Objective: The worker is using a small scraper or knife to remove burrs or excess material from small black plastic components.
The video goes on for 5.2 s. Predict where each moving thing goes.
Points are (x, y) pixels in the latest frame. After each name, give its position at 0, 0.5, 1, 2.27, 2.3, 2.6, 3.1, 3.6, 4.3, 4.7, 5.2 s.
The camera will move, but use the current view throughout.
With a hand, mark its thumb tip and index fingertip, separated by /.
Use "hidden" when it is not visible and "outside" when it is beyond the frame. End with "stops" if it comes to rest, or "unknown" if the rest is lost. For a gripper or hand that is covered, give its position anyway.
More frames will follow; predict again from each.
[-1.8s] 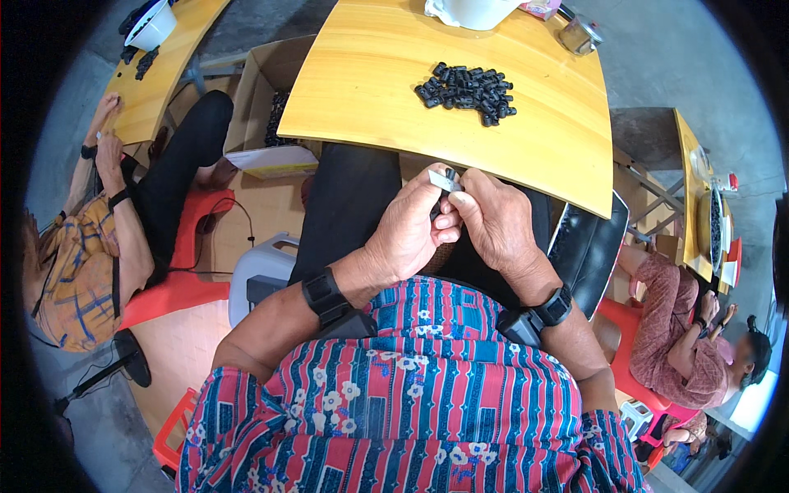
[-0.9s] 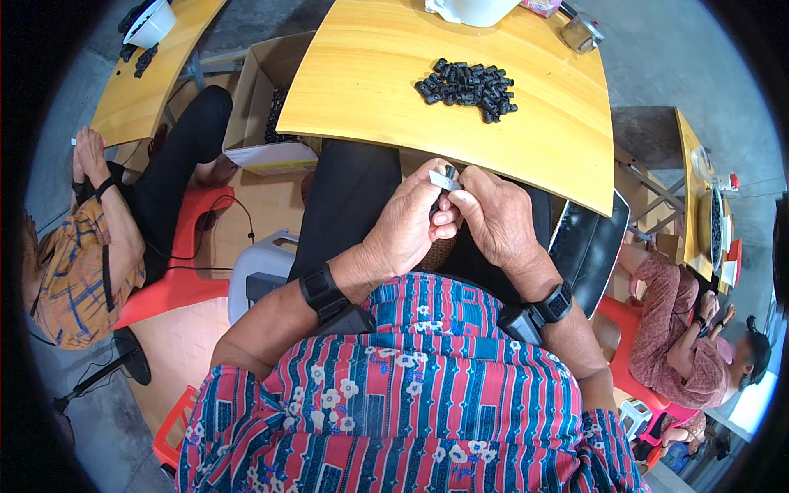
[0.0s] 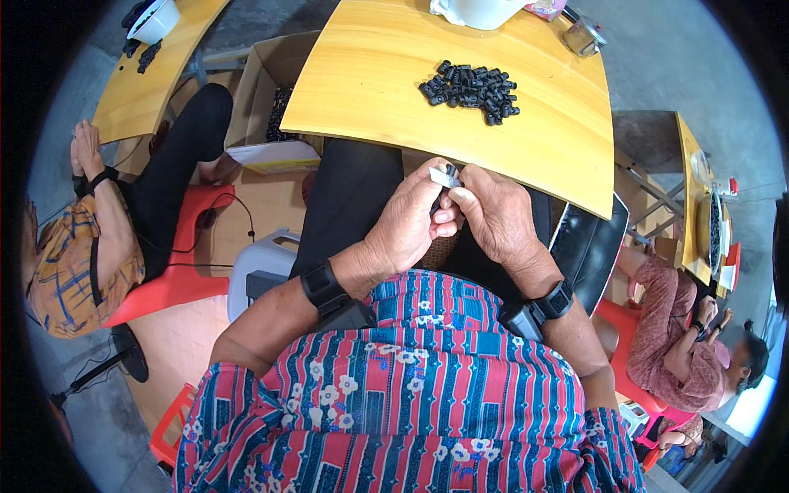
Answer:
yellow-handled knife: (454, 184) (452, 182) (478, 193) (509, 133) (508, 131) (508, 133) (502, 138) (497, 138) (480, 144) (479, 160) (480, 168)
small black plastic part: hidden hidden hidden (490, 120) (490, 120) (489, 133) (488, 136) (485, 135) (469, 143) (458, 167) (458, 177)
left hand: (439, 170)/(451, 181) (439, 171)/(449, 183) (433, 161)/(456, 165) (433, 178)/(445, 184) (435, 179)/(446, 185) (430, 180)/(440, 186) (433, 183)/(443, 185) (436, 179)/(447, 181) (444, 169)/(456, 173) (447, 172)/(456, 164) (447, 176)/(464, 173)
right hand: (450, 193)/(465, 191) (451, 191)/(464, 191) (459, 194)/(460, 158) (496, 136)/(499, 126) (496, 134)/(499, 125) (498, 140)/(502, 134) (489, 145)/(501, 139) (489, 144)/(498, 135) (477, 152)/(484, 140) (467, 175)/(468, 170) (469, 176)/(456, 182)

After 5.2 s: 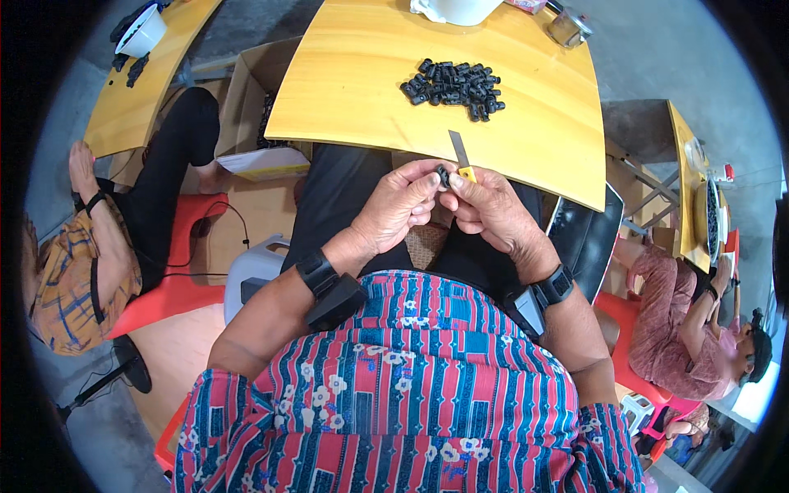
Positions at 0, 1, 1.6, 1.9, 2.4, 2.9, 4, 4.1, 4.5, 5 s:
yellow-handled knife: (465, 166) (469, 170) (441, 182) (432, 186) stops
small black plastic part: (443, 176) (439, 181) (423, 171) stops
left hand: (432, 176)/(450, 171) (429, 174)/(438, 180) (415, 163)/(424, 181) (416, 166)/(423, 182) (416, 165)/(425, 181) (414, 166)/(425, 181) (414, 165)/(423, 182) (414, 165)/(423, 182) (415, 168)/(428, 180) (416, 171)/(427, 181)
right hand: (454, 174)/(441, 181) (436, 197)/(440, 170) (439, 190)/(451, 186) (430, 197)/(443, 187) stops

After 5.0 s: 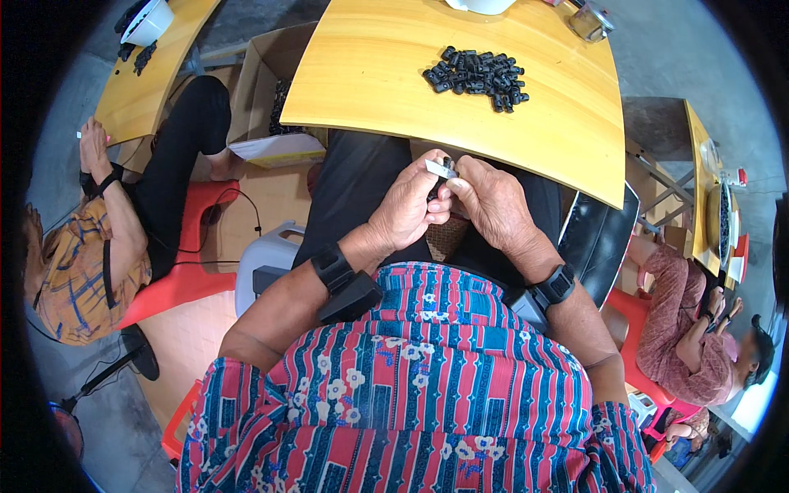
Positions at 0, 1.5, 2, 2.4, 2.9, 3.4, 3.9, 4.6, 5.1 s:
yellow-handled knife: (451, 175) (479, 161) (564, 142) (560, 158) (641, 197) (671, 290) (638, 213) (546, 93) hidden
handful of black plastic parts: (433, 194) (428, 181) (410, 180) (421, 174) (425, 188) hidden hidden hidden hidden
left hand: (438, 160)/(449, 170) (436, 145)/(457, 146) (427, 152)/(431, 163) (426, 153)/(438, 157) (429, 168)/(445, 173) (605, 202)/(594, 212) (414, 173)/(434, 180) (399, 179)/(423, 183) (552, 190)/(562, 161)
right hand: (450, 182)/(464, 182) (475, 177)/(456, 138) (540, 148)/(532, 147) (533, 163)/(528, 165) (616, 195)/(603, 198) (664, 278)/(650, 269) (586, 189)/(579, 175) (540, 125)/(554, 97) (525, 62)/(530, 48)

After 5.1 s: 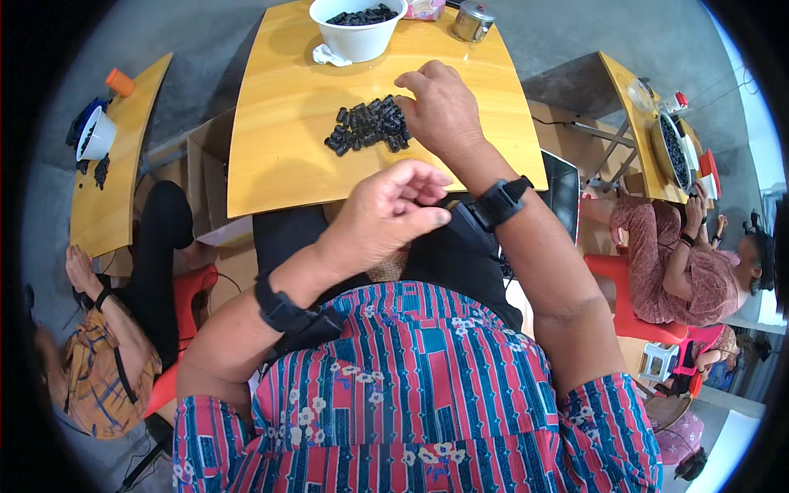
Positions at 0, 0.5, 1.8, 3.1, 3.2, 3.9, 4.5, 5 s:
left hand: (440, 216)/(445, 186) (465, 228)/(449, 197) (452, 251)/(450, 237) (428, 269)/(430, 263) (428, 270)/(431, 263) (415, 276)/(409, 279) (427, 264)/(423, 266) (401, 192)/(407, 201)
right hand: (403, 101)/(404, 86) (396, 102)/(401, 94) (378, 144)/(381, 136) (406, 226)/(406, 205) (404, 231)/(402, 207) (413, 276)/(413, 224) (440, 289)/(432, 242) (453, 283)/(456, 241)

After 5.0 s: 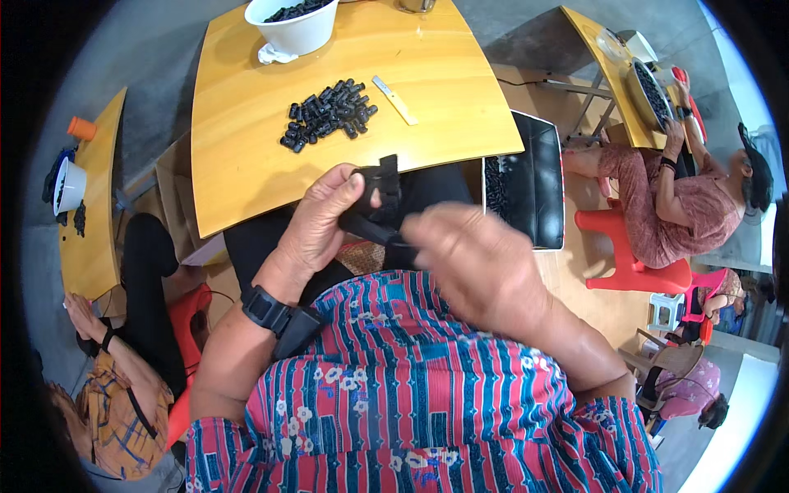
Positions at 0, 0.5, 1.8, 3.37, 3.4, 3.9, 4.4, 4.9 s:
left hand: (362, 175)/(370, 184) (401, 189)/(422, 179) (293, 245)/(315, 236) (297, 249)/(318, 239) (297, 249)/(318, 240) (297, 248)/(317, 240) (300, 241)/(321, 233) (280, 130)/(305, 121)
right hand: (430, 262)/(424, 217) (435, 255)/(440, 227) (519, 387)/(520, 375) (521, 376)/(522, 368) (521, 376)/(521, 368) unknown

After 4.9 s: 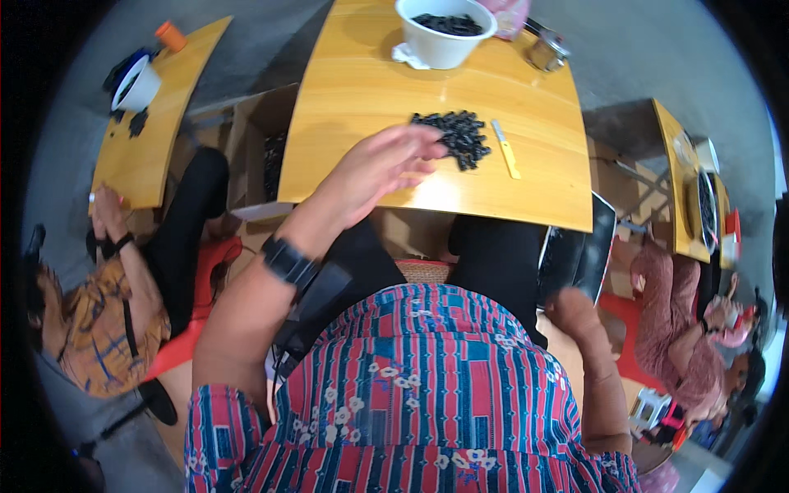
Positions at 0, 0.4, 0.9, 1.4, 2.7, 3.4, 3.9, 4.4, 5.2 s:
left hand: (414, 141)/(434, 141) (432, 107)/(434, 100) (414, 124)/(415, 117) (411, 148)/(414, 146) (365, 188)/(370, 179) (342, 269)/(340, 222) (356, 324)/(344, 258) (323, 291)/(333, 286) (233, 207)/(252, 212)
right hand: (542, 312)/(547, 311) (355, 248)/(365, 218) (345, 256)/(349, 235) (342, 263)/(342, 257) (340, 288)/(352, 293) (346, 309)/(353, 315) (348, 264)/(350, 270) (306, 219)/(309, 233) (453, 240)/(438, 232)

